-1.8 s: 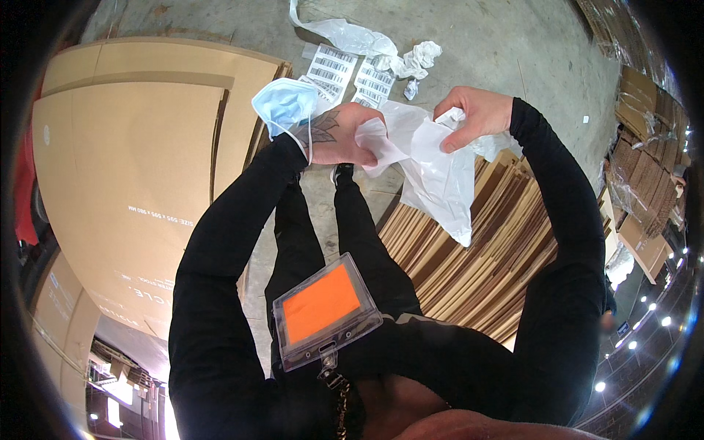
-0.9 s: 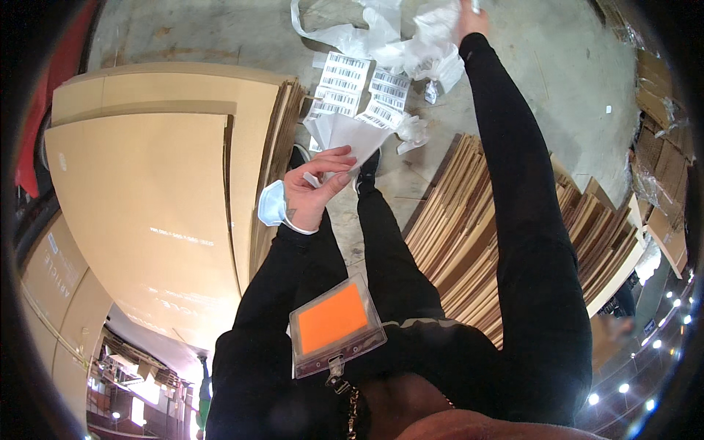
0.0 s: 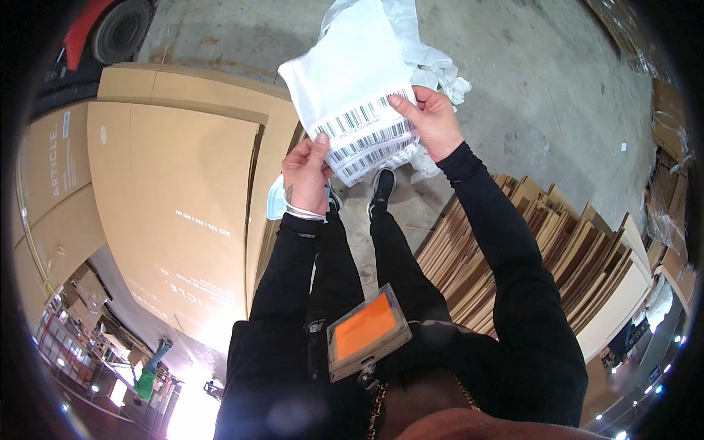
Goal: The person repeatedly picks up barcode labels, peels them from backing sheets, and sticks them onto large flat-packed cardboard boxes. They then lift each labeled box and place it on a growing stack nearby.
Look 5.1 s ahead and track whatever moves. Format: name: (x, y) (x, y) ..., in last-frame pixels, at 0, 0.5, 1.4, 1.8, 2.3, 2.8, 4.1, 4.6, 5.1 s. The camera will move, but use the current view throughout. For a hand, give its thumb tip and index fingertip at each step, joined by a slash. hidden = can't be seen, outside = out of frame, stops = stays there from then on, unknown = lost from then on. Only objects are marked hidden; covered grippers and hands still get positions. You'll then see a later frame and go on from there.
backing strip of barcode labels: (357, 110) (354, 117) (354, 150) (355, 150) (349, 163) (331, 159) (300, 164) (313, 154) (347, 159)
single white barcode label: (361, 114) (363, 125) (354, 140) (354, 145) (340, 146) (319, 143) (308, 166) (462, 101) (410, 103)
left hand: (320, 135)/(327, 133) (308, 135)/(302, 126) (312, 154)/(308, 146) (331, 164)/(326, 153) (315, 179)/(312, 171) (274, 167)/(295, 157) (292, 188)/(282, 165) (282, 183)/(269, 167) (333, 204)/(322, 178)
right hand: (392, 99)/(386, 95) (395, 113)/(399, 75) (388, 126)/(392, 113) (385, 131)/(387, 119) (376, 140)/(373, 135) (359, 134)/(355, 130) (309, 167)/(304, 162) (470, 108)/(467, 103) (426, 119)/(418, 115)

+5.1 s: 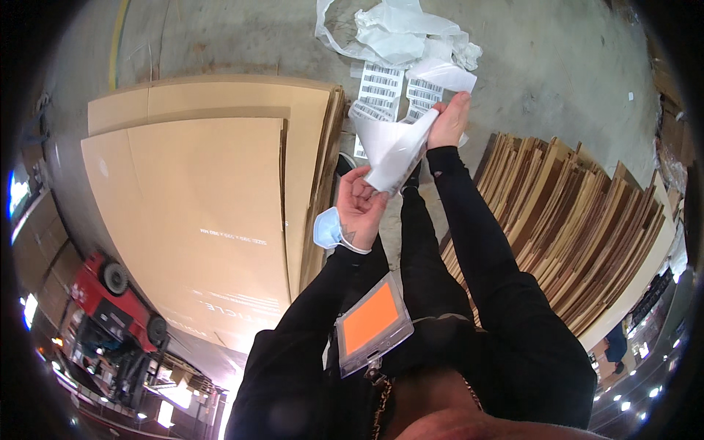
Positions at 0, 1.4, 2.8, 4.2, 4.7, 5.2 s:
backing strip of barcode labels: (391, 143) (337, 136) hidden hidden hidden hidden
single white barcode label: (444, 76) (340, 63) (276, 292) (253, 336) (212, 307) (199, 294)
left hand: (386, 195)/(368, 168) (329, 81)/(324, 82) (285, 305)/(292, 303) (271, 341)/(275, 338) (234, 309)/(237, 307) (210, 300)/(219, 296)
right hand: (467, 91)/(452, 87) (346, 66)/(366, 66) (302, 308)/(290, 307) (238, 316)/(239, 314) (195, 297)/(187, 285) (187, 285)/(183, 277)

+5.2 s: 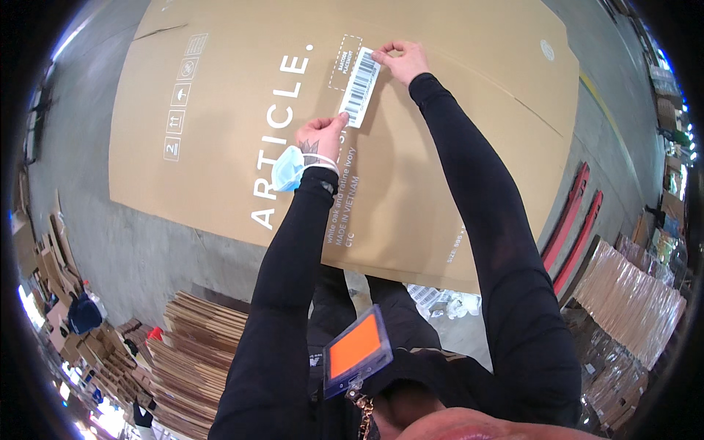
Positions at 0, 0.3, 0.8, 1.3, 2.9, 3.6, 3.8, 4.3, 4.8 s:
single white barcode label: (360, 87) (338, 68) stops
left hand: (346, 112)/(335, 122) (328, 90)/(314, 99) (330, 85)/(318, 93) (334, 86)/(322, 95) (318, 186)/(292, 155) (317, 183)/(291, 146) (321, 186)/(291, 148) (312, 238)/(305, 197) (299, 274)/(310, 244)
right hand: (369, 57)/(379, 54) (344, 41)/(354, 39) (345, 38)/(354, 37) (348, 39)/(357, 37) (322, 164)/(312, 119) (307, 197)/(303, 157) (360, 234)/(360, 209) (412, 253)/(397, 255) (408, 260)/(399, 261)

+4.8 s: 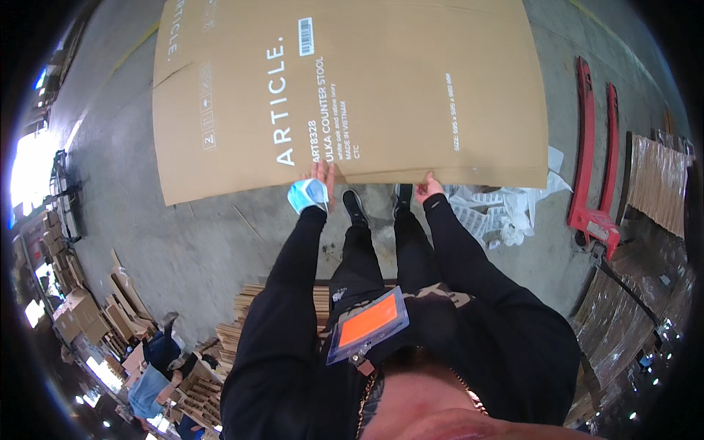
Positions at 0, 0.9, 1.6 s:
left hand: (331, 193)/(333, 163) (348, 188)/(344, 155) unknown
right hand: (431, 168)/(424, 173) (438, 147)/(430, 149) unknown

